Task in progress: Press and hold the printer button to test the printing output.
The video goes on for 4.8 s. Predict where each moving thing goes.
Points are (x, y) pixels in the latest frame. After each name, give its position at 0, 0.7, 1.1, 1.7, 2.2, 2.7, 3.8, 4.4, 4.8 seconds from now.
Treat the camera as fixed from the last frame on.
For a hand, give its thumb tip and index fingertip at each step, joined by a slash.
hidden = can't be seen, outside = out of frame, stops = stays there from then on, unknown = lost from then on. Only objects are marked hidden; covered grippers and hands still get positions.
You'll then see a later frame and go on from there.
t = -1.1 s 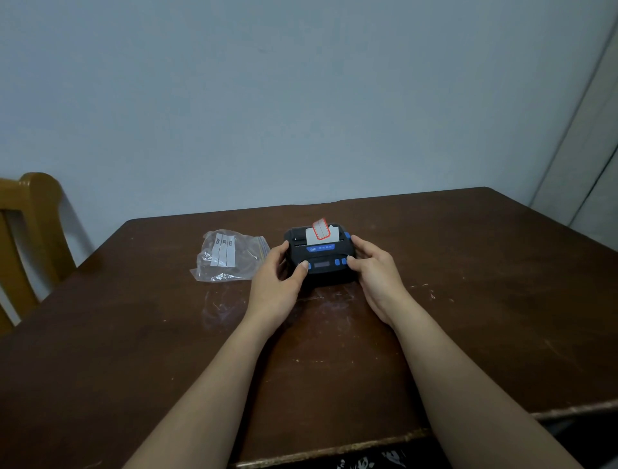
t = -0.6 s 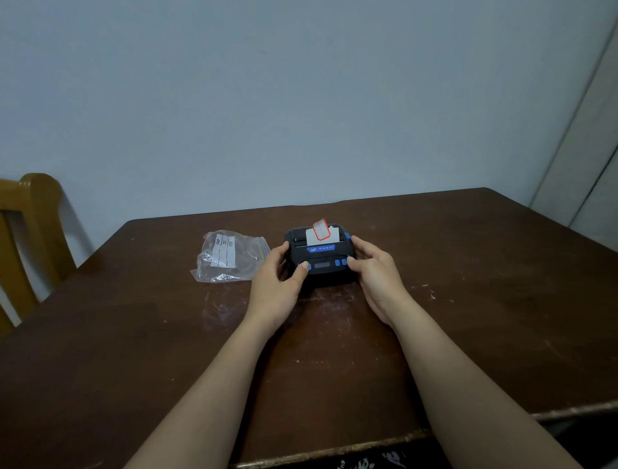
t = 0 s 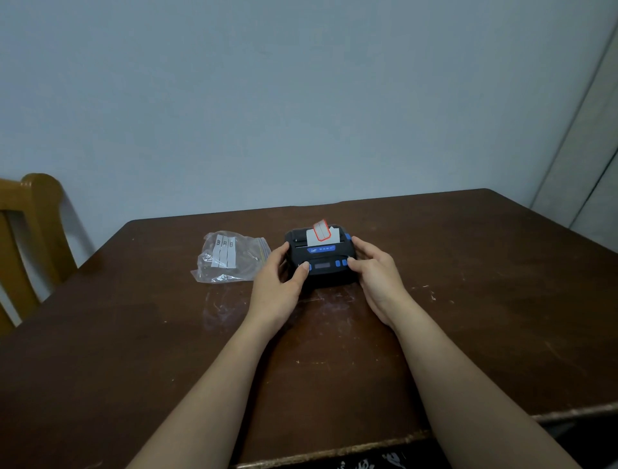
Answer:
left hand: (306, 262)/(292, 239) (320, 280)/(295, 240) stops

